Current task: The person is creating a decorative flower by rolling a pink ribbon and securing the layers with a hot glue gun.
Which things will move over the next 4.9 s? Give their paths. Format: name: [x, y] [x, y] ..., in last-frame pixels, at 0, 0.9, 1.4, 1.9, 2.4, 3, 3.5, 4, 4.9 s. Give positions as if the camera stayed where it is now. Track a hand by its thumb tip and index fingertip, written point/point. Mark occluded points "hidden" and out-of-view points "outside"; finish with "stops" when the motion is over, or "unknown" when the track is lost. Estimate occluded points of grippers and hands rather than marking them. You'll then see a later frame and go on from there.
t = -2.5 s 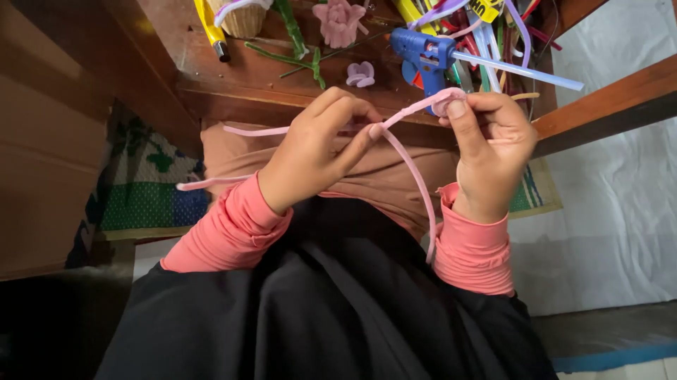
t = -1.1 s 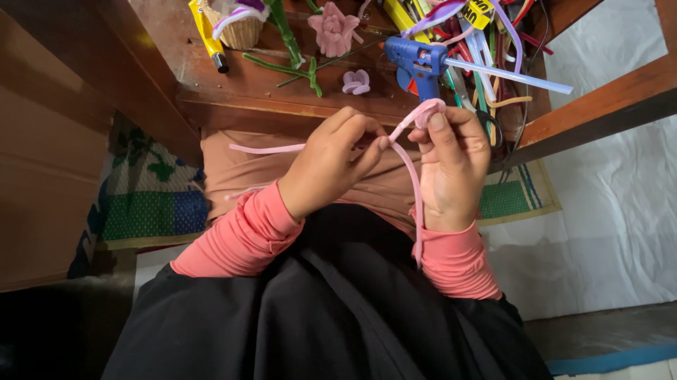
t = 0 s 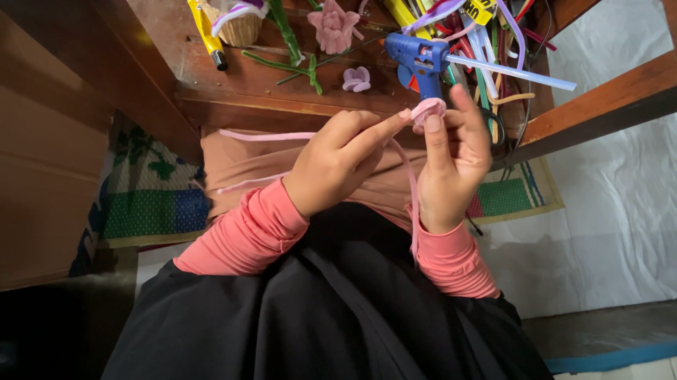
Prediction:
left hand: [383, 134]/[408, 114] [387, 133]/[409, 111] [387, 135]/[413, 114] [384, 133]/[411, 114] [389, 132]/[411, 114] [391, 130]/[391, 111] [393, 133]/[393, 121] stops
right hand: [433, 115]/[454, 88] [439, 115]/[442, 100] [439, 114]/[441, 111] [425, 121]/[434, 107] [426, 119]/[434, 111] [428, 118]/[441, 112] [424, 120]/[440, 110] [423, 123]/[433, 105] [422, 120]/[438, 128]

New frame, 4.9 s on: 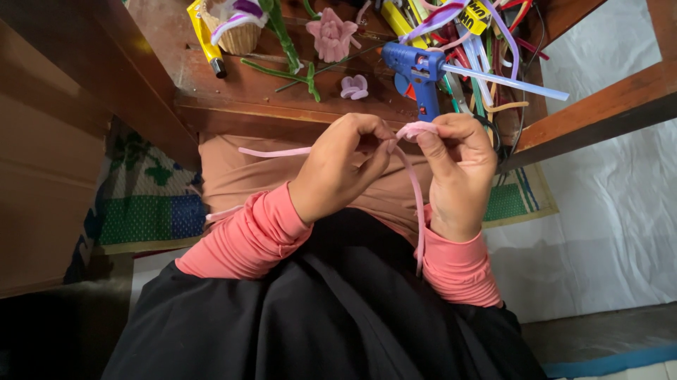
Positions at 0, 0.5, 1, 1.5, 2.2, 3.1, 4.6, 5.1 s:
pink pipe cleaner bunch with a coil: [404, 132] [407, 130] [407, 131] [408, 133] [415, 133] [411, 132] [414, 145] [414, 145]
left hand: [391, 141]/[387, 132] [391, 141]/[384, 138] [392, 140]/[382, 139] [394, 140]/[387, 143] [392, 141]/[388, 144] [400, 141]/[386, 127] [400, 147]/[382, 139] [405, 150]/[392, 148]
right hand: [418, 127]/[434, 135] [419, 127]/[432, 125] [419, 129]/[431, 121] [418, 131]/[430, 133] [426, 132]/[438, 143] [418, 133]/[430, 145] [437, 142]/[434, 130] [422, 144]/[427, 142]

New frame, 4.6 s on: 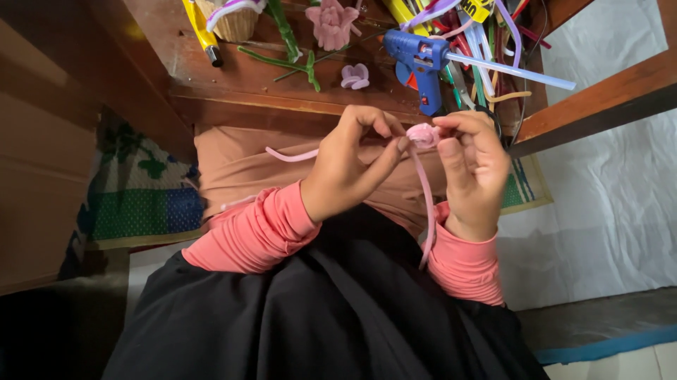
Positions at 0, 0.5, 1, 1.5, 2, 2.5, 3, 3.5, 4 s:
pink pipe cleaner bunch with a coil: [416, 138] [415, 138] [417, 145] [419, 149] [414, 146] [431, 152] [413, 147] [415, 145] [410, 137]
left hand: [401, 140]/[383, 132] [406, 142]/[394, 141] [401, 151]/[383, 137] [404, 160]/[392, 146] [400, 151]/[383, 136] [403, 162]/[393, 144] [401, 151]/[386, 118] [400, 151]/[387, 121] [397, 146]/[376, 116]
right hand: [439, 135]/[435, 122] [423, 137]/[429, 135] [524, 109]/[510, 118] [431, 155]/[467, 122] [486, 113]/[528, 89] [417, 153]/[436, 118] [632, 149]/[611, 126] [428, 134]/[457, 121] [427, 149]/[458, 128]

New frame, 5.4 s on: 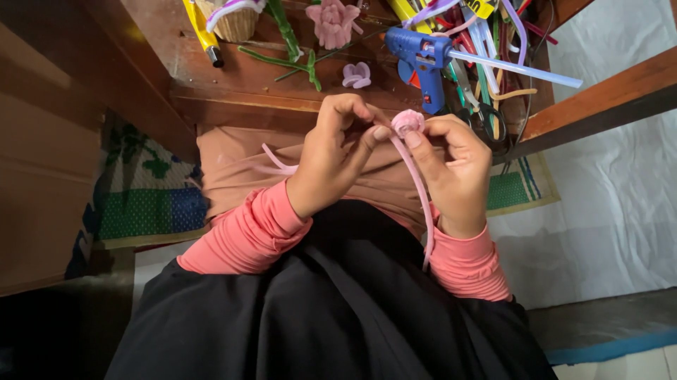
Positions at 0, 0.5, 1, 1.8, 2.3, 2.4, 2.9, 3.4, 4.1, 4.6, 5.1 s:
pink pipe cleaner bunch with a coil: [402, 127] [408, 131] [429, 177] [416, 146] [417, 147] [417, 146] [405, 137] [383, 111] [369, 109] [369, 127] [398, 106]
left hand: [382, 129]/[365, 116] [390, 134]/[374, 113] [401, 186]/[397, 188] [397, 156]/[387, 131] [401, 156]/[388, 123] [401, 156]/[389, 128] [390, 145]/[368, 115] [369, 121]/[344, 90] [345, 113]/[331, 77] [355, 149]/[362, 109] [385, 134]/[373, 73]
right hand: [405, 133]/[412, 137] [402, 138]/[408, 138] [456, 153]/[456, 150] [433, 155]/[446, 133] [424, 158]/[438, 140] [421, 154]/[436, 138] [521, 121]/[531, 120] [422, 206]/[423, 209] [593, 159]/[577, 146] [582, 151]/[566, 135] [379, 172]/[390, 117]

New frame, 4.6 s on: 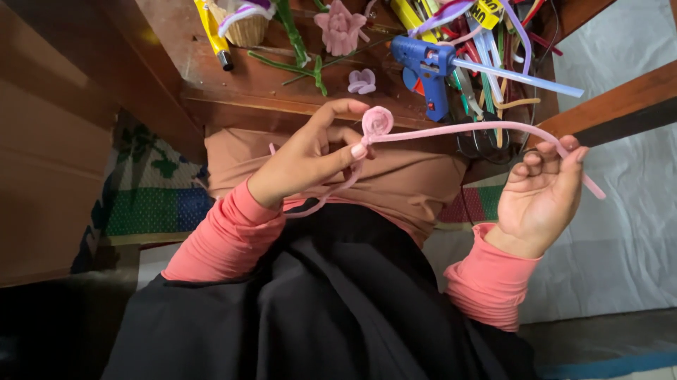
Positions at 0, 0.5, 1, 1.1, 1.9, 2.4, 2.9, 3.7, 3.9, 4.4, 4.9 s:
pink pipe cleaner bunch with a coil: [372, 130] [401, 109] [396, 99] [389, 91] [311, 29] [296, 19] [275, 14] [271, 27] [283, 25] [299, 24] [300, 25]
left hand: [358, 152]/[366, 112] [387, 137]/[376, 77] [386, 116]/[364, 62] [383, 106]/[359, 51] [303, 48]/[271, 22] [291, 40]/[259, 14] [269, 35]/[239, 15] [269, 44]/[247, 22] [282, 42]/[263, 23] [296, 41]/[277, 18] [299, 41]/[281, 17]
right hand: [585, 157]/[570, 141] [382, 174]/[393, 121] [377, 146]/[376, 125] [397, 129]/[383, 124] [418, 159]/[395, 162] [452, 179]/[442, 173] [476, 188]/[471, 183] [448, 160]/[436, 145] [444, 140]/[428, 138] [418, 129]/[425, 133] [419, 131]/[418, 117]

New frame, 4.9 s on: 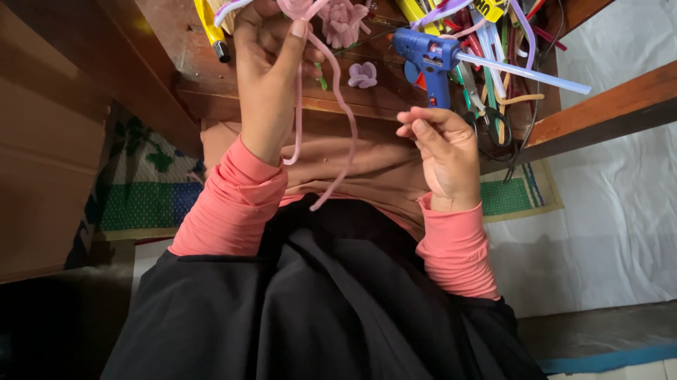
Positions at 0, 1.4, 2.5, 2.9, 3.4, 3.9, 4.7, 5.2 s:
pink pipe cleaner bunch with a coil: [299, 14] [301, 19] [310, 22] [339, 60] [330, 63] [331, 63] [326, 68] [341, 75]
left hand: [298, 31]/[279, 5] [300, 34]/[275, 24] [312, 39]/[293, 9] [424, 155]/[433, 133] [413, 131]/[416, 130] [419, 138]/[421, 137] [405, 134]/[415, 120] [409, 147]/[426, 129]
right hand: [419, 127]/[418, 112] [401, 161]/[396, 142] [475, 140]/[465, 159] [454, 131]/[443, 155] [456, 142]/[453, 131] [438, 137]/[440, 136] [445, 137]/[437, 126] [416, 140]/[414, 144]

